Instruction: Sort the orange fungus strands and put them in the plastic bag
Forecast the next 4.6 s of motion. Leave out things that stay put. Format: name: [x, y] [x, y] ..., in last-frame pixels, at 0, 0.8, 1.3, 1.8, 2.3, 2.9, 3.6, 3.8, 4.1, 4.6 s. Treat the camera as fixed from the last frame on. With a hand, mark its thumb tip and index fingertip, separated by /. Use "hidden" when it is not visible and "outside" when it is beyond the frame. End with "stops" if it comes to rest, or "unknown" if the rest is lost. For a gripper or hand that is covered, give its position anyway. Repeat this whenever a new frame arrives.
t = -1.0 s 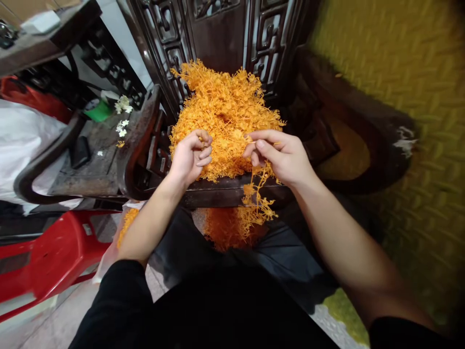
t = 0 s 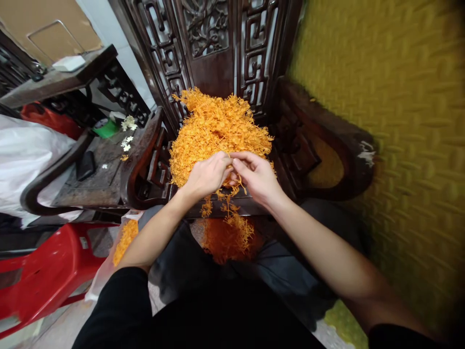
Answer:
branched orange fungus strand: [230, 199] [244, 190] [233, 189] [243, 196] [251, 194] [241, 197] [221, 192] [220, 190] [236, 196] [249, 198]
handful of small orange fungus bits: hidden hidden hidden [165, 130] hidden hidden hidden hidden hidden [175, 147]
left hand: [233, 169]/[231, 163] [221, 156]/[223, 151] [235, 163]/[228, 169] [164, 129]/[175, 149] [225, 154]/[229, 157] [236, 168]/[241, 177] [218, 169]/[229, 166] [226, 161]/[234, 166] [227, 155]/[229, 165] [174, 130]/[180, 137]
right hand: [232, 161]/[231, 157] [255, 148]/[257, 144] [227, 169]/[230, 169] [238, 161]/[246, 162] [276, 134]/[269, 130] [251, 156]/[256, 127] [226, 176]/[218, 172] [231, 172]/[224, 173] [231, 174]/[225, 173] [247, 157]/[247, 166]

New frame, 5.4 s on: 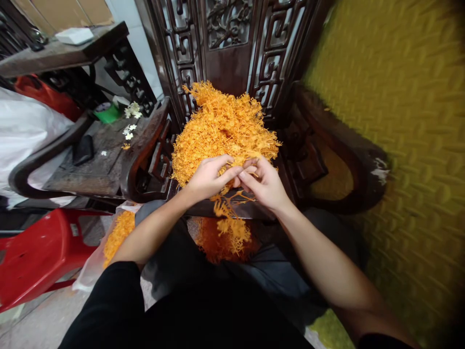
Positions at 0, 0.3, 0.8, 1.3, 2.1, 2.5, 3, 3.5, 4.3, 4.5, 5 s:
branched orange fungus strand: [230, 204] [231, 194] [233, 206] [236, 198] [251, 204] [243, 203] [249, 218] [255, 206] [263, 172] [268, 169] [253, 176]
handful of small orange fungus bits: hidden hidden hidden [222, 169] [225, 176] [227, 180] hidden hidden hidden hidden hidden
left hand: [240, 168]/[236, 169] [240, 164]/[235, 174] [249, 178]/[237, 183] [230, 152]/[227, 160] [224, 150]/[226, 147] [244, 188]/[236, 178] [203, 130]/[205, 145] [217, 148]/[220, 143] [256, 188]/[247, 190] [250, 185]/[237, 179] [237, 154]/[236, 167]
right hand: [238, 172]/[244, 170] [238, 173]/[241, 171] [245, 161]/[247, 171] [254, 160]/[255, 172] [241, 172]/[253, 182] [234, 193]/[252, 195] [230, 195]/[245, 205] [249, 171]/[250, 182] [294, 145]/[265, 153] [284, 151]/[272, 153] [256, 167]/[261, 150]

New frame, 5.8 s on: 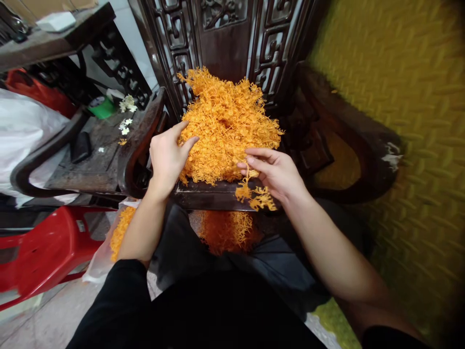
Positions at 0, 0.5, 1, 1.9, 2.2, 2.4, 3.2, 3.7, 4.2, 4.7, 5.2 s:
branched orange fungus strand: [252, 186] [245, 168] [242, 171] [245, 181] [251, 177] [248, 177] [250, 164] [240, 173] [234, 180] [242, 165] [256, 151]
left hand: [202, 138]/[195, 126] [238, 166]/[233, 156] [243, 164]/[239, 163] [195, 122]/[193, 130] [235, 158]/[232, 163] [244, 173]/[240, 161] [236, 164]/[236, 153] [243, 166]/[238, 164] [240, 170]/[231, 170] [245, 166]/[237, 171] [236, 148]/[229, 154]
right hand: [247, 159]/[248, 153] [250, 158]/[254, 141] [241, 169]/[238, 152] [239, 164]/[247, 171] [250, 161]/[258, 167] [244, 164]/[250, 164] [235, 171]/[240, 166] [242, 163]/[245, 167] [236, 159]/[241, 163] [242, 153]/[250, 163] [273, 135]/[278, 147]

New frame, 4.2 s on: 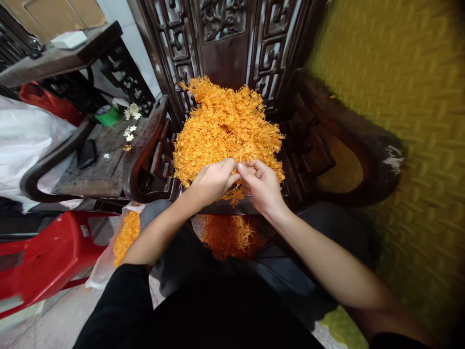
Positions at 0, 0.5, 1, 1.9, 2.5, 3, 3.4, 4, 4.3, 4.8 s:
branched orange fungus strand: [237, 184] [244, 170] [257, 156] [239, 178] [246, 191] [251, 192] [288, 134] [262, 159] [253, 178] [239, 187]
handful of small orange fungus bits: hidden hidden [227, 171] hidden hidden [174, 139] [199, 154] hidden hidden hidden
left hand: [242, 174]/[233, 175] [246, 170]/[239, 175] [238, 153]/[231, 159] [228, 162]/[229, 161] [234, 156]/[236, 150] [175, 117]/[186, 123] [222, 152]/[219, 153] [234, 149]/[222, 165] [239, 161]/[228, 172] [247, 178]/[234, 175]
right hand: [238, 164]/[243, 167] [243, 158]/[252, 167] [273, 141]/[279, 151] [240, 165]/[249, 176] [244, 171]/[255, 184] [244, 169]/[252, 178] [297, 134]/[288, 152] [257, 170]/[249, 173] [254, 171]/[244, 163] [242, 165]/[242, 167]

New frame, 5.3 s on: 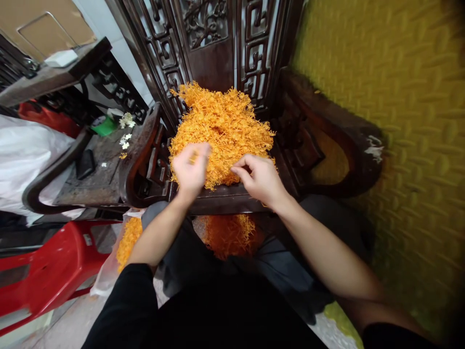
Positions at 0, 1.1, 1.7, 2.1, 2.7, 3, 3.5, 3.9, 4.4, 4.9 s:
branched orange fungus strand: [240, 173] [271, 165] [241, 185] [254, 174] [243, 179] [273, 149] [255, 171] [245, 183] [240, 184] [246, 176]
handful of small orange fungus bits: hidden [224, 181] [227, 177] [231, 194] [219, 180] [216, 195] [202, 164] [206, 167] [214, 174] [197, 166]
left hand: [198, 139]/[204, 146] [234, 177]/[236, 181] [244, 174]/[243, 180] [250, 194]/[240, 203] [235, 175]/[228, 186] [233, 188]/[229, 198] [215, 164]/[219, 166] [227, 168]/[224, 162] [225, 161]/[221, 165] [202, 149]/[209, 144]
right hand: [232, 168]/[236, 173] [270, 148]/[281, 140] [239, 160]/[243, 150] [263, 147]/[269, 144] [235, 166]/[237, 173] [275, 130]/[278, 143] [289, 142]/[283, 168] [238, 168]/[259, 167] [229, 172]/[233, 179] [238, 165]/[242, 165]

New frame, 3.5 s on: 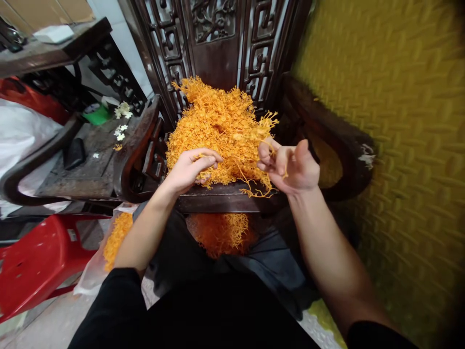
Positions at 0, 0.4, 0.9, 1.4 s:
branched orange fungus strand: [258, 170] [246, 181] [241, 182] [248, 174]
handful of small orange fungus bits: [204, 159] [208, 163] [216, 171] [198, 161]
left hand: [218, 160]/[221, 163] [230, 165]/[226, 159] [229, 158]/[223, 162] [205, 144]/[211, 140]
right hand: [297, 142]/[284, 169] [241, 166]/[260, 166] [231, 170]/[234, 177] [240, 163]/[244, 164]

